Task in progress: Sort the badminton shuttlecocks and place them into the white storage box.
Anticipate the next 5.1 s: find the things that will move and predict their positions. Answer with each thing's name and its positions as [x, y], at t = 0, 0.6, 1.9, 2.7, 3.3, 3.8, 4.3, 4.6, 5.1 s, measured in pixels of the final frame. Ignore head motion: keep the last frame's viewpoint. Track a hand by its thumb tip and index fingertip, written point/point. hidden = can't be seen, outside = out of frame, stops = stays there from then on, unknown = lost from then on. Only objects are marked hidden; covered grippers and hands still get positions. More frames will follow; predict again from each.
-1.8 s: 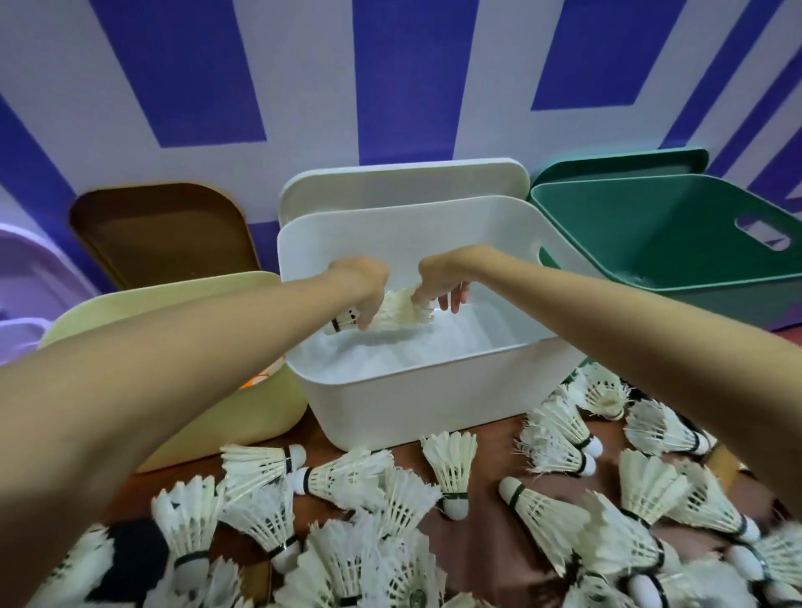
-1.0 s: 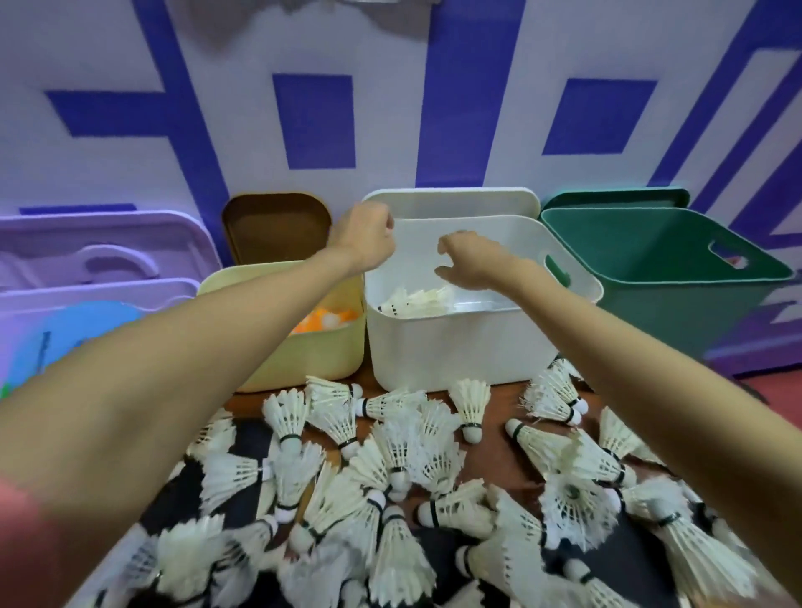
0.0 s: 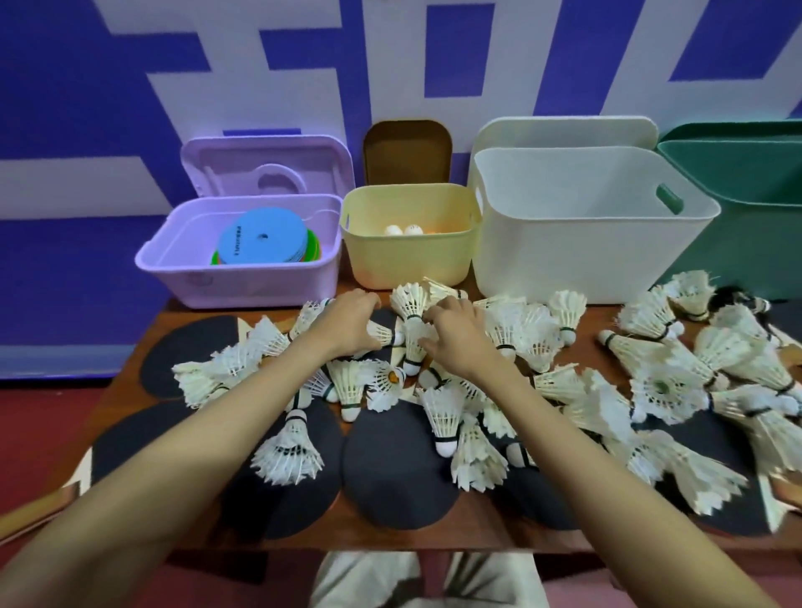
stack of white shuttlecocks: [378, 333] [385, 322] [350, 350] [326, 353] [328, 351] [316, 333] [345, 315] [433, 265] [598, 155]
white feather shuttlecock: [417, 341] [441, 317] [361, 334] hidden hidden hidden hidden hidden hidden
white feather shuttlecock: [382, 382] [382, 382] [382, 382] [398, 308] [343, 324] [334, 305] [364, 293] hidden hidden
white feather shuttlecock: [348, 384] [348, 384] [348, 384] [348, 384] [348, 384] [351, 385] [440, 266] [469, 241] hidden
left hand: [381, 343]/[377, 306] [389, 322]/[394, 301] [355, 378]/[343, 341] [326, 387]/[311, 345] [337, 393]/[319, 343] [325, 380]/[300, 332] [346, 359]/[324, 312] [423, 304]/[410, 253] [563, 179]/[561, 148]
right hand: [421, 334]/[428, 319] [453, 314]/[452, 316] [400, 326]/[393, 319] [423, 298]/[417, 296] [359, 316]/[353, 317] [362, 378]/[358, 366] [463, 280]/[461, 276] [495, 251]/[491, 247] [648, 159]/[645, 166]

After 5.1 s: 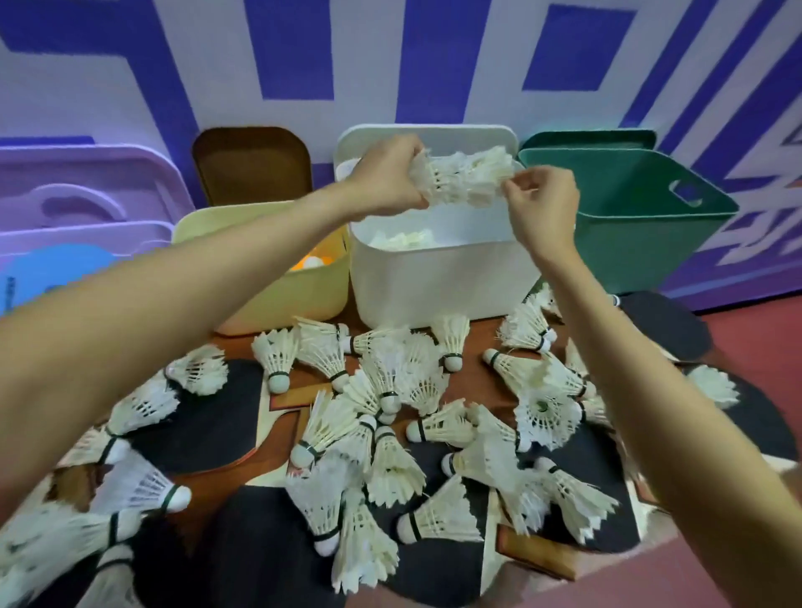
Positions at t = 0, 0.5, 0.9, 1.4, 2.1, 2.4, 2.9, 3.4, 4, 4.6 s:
stack of white shuttlecocks: [461, 177] [479, 193] [472, 223] [462, 239] hidden hidden hidden hidden hidden hidden
stack of white shuttlecocks: [323, 426] [323, 426] [323, 426] [323, 426] [323, 426] [323, 426] [329, 417] [323, 408] [267, 459] [211, 458]
white feather shuttlecock: [393, 469] [393, 469] [393, 469] [393, 469] [393, 469] [393, 469] [399, 467] [399, 436] [301, 435] [228, 419]
left hand: [427, 205]/[422, 169] [467, 220]/[464, 199] [455, 241]/[445, 227] [443, 247]/[437, 227] [405, 187]/[406, 165] [335, 311]/[339, 287] [338, 427]/[306, 394] [319, 430]/[301, 388] [270, 494]/[259, 430] [232, 497]/[187, 448]
right hand: [508, 182]/[507, 187] [519, 174]/[519, 179] [500, 194]/[496, 190] [489, 243]/[494, 241] [436, 220]/[442, 196] [402, 335]/[402, 304] [403, 457]/[406, 446] [413, 411]/[416, 416] [320, 424]/[312, 437] [311, 505]/[311, 464]

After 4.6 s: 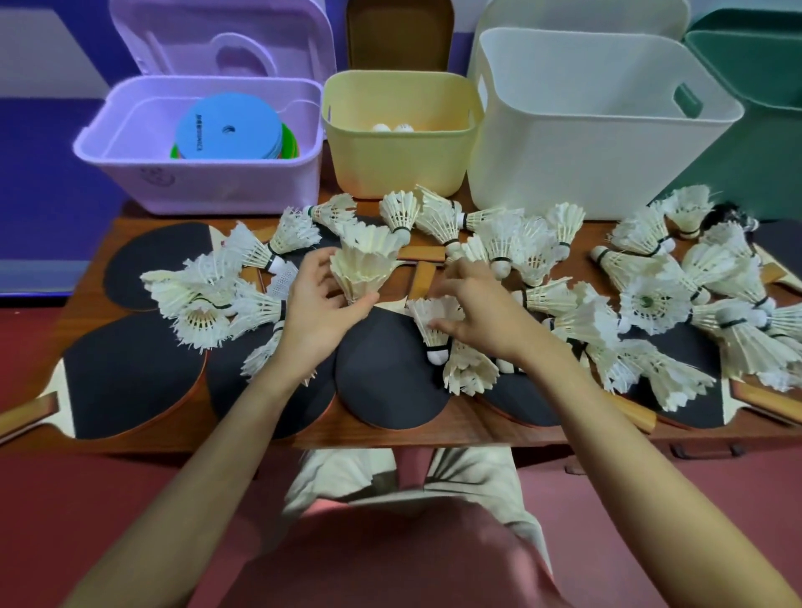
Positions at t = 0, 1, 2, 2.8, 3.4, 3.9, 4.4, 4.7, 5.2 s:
stack of white shuttlecocks: [363, 263] [374, 272] [426, 235] [596, 59] [535, 150] [527, 158] [535, 110] hidden hidden
white feather shuttlecock: [435, 326] [392, 249] [446, 222] hidden hidden hidden hidden hidden hidden
white feather shuttlecock: [469, 369] [469, 369] [500, 210] hidden hidden hidden hidden hidden hidden
white feather shuttlecock: [263, 357] [263, 357] [263, 357] [263, 357] [263, 357] [263, 357] [263, 357] [263, 357] [281, 360]
left hand: [375, 297]/[346, 253] [383, 314]/[357, 264] [420, 282]/[407, 220] [573, 98]/[555, 69] [517, 162]/[512, 140] [520, 153]/[507, 139] [525, 51]/[526, 45] [402, 135]/[403, 129] [242, 313]/[236, 276]
right hand: [430, 323]/[430, 296] [441, 263]/[433, 248] [535, 190]/[528, 192] [638, 18]/[624, 60] [558, 133]/[569, 142] [551, 138]/[562, 147] [556, 71]/[564, 46] [468, 172]/[465, 146] [274, 389]/[278, 328]

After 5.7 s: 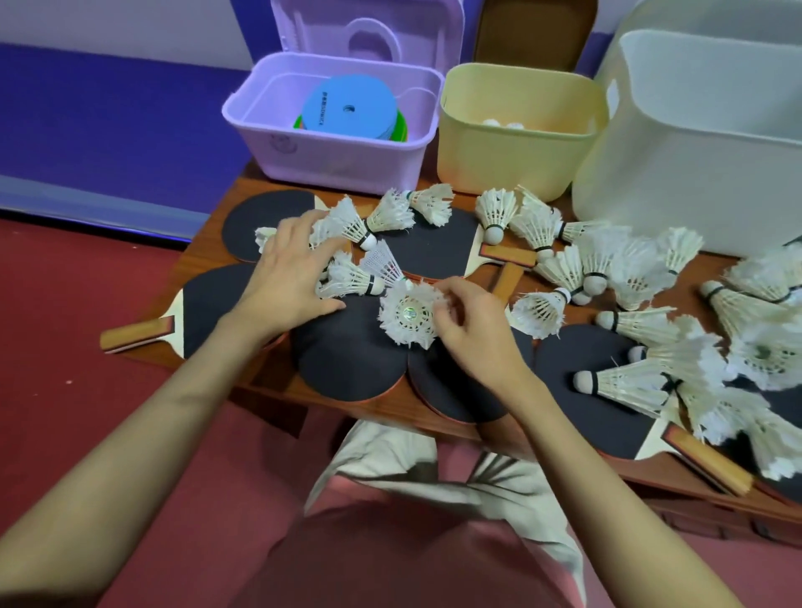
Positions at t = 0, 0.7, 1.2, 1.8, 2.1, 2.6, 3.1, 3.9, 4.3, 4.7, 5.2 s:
stack of white shuttlecocks: [348, 278] [387, 274] [417, 275] [403, 269] [375, 260] [334, 256] [338, 251] [276, 274] [242, 271] [298, 240] [530, 145]
white feather shuttlecock: [410, 313] [466, 275] [439, 265] [410, 261] [380, 254] hidden hidden hidden hidden hidden hidden
white plastic shuttlecock: [382, 263] hidden hidden hidden hidden [381, 254] [393, 183] [294, 251] [248, 248] [312, 219] hidden
white feather shuttlecock: hidden [314, 241] [314, 241] [314, 241] hidden hidden hidden hidden [312, 242] [382, 165] [578, 117]
left hand: [343, 305]/[344, 241] [400, 300]/[395, 233] [427, 311]/[414, 227] [423, 298]/[388, 214] [391, 291]/[347, 225] [352, 288]/[308, 235] [360, 288]/[317, 229] [298, 302]/[249, 270] [255, 296]/[205, 270] [308, 271]/[270, 230] [525, 177]/[513, 119]
right hand: [441, 302]/[430, 302] [497, 272]/[487, 265] [473, 248]/[462, 248] [441, 250]/[427, 250] [407, 218]/[406, 232] [373, 270]/[367, 227] [418, 192]/[422, 202] [368, 250]/[358, 231] [330, 250]/[326, 238] [407, 168]/[404, 172] [613, 121]/[595, 126]

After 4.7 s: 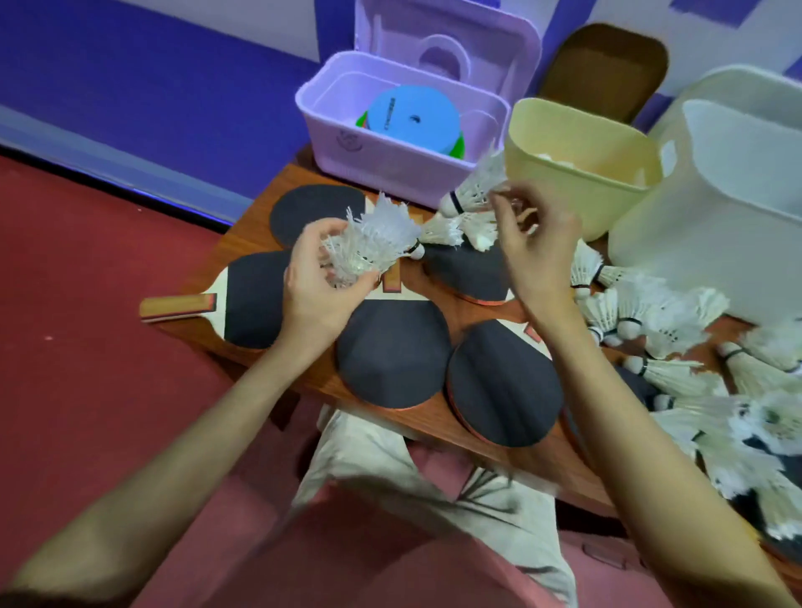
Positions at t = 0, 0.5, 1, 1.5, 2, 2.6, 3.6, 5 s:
stack of white shuttlecocks: [370, 242] [619, 191] outside outside [783, 244] [757, 247] hidden hidden
white feather shuttlecock: [476, 187] [672, 177] hidden hidden hidden hidden hidden hidden
white feather shuttlecock: [333, 277] [333, 277] [333, 277] [333, 277] [333, 277] [333, 277] [333, 277] [438, 271]
left hand: [378, 274]/[348, 228] [605, 222]/[602, 166] outside outside [764, 257]/[769, 231] [742, 249]/[746, 229] [452, 231]/[448, 206] [362, 249]/[331, 212]
right hand: [499, 194]/[492, 196] [702, 187]/[682, 188] outside outside outside [776, 247]/[780, 245] [527, 243]/[529, 211] [461, 259]/[454, 269]

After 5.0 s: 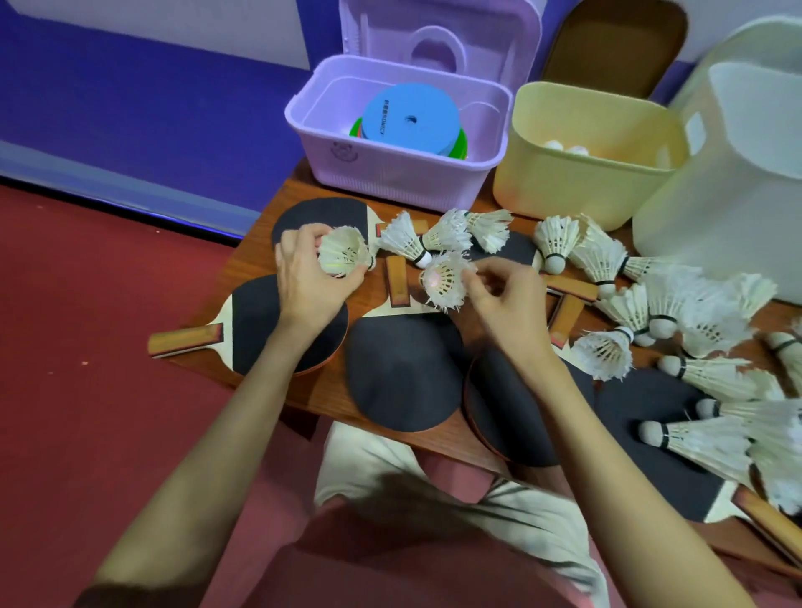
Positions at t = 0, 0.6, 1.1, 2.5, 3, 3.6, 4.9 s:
stack of white shuttlecocks: [343, 251] [410, 261] [382, 260] [399, 222] [399, 220] [544, 223] [774, 202]
white feather shuttlecock: [445, 281] [434, 256] [396, 243] hidden hidden hidden hidden
white feather shuttlecock: [402, 238] [402, 238] [402, 238] [408, 192] [413, 196] hidden hidden
white feather shuttlecock: [447, 233] [447, 233] [447, 233] [447, 233] [440, 238] [616, 203] hidden
left hand: [363, 265]/[328, 230] [428, 291]/[402, 218] [392, 291]/[369, 247] [410, 259]/[380, 221] [406, 258]/[379, 218] [519, 259]/[513, 201] [744, 207]/[734, 188]
right hand: [468, 270]/[461, 282] [459, 232]/[454, 261] [417, 199]/[429, 242] [461, 177]/[448, 171] [451, 247]/[451, 240] [640, 221]/[639, 206] outside

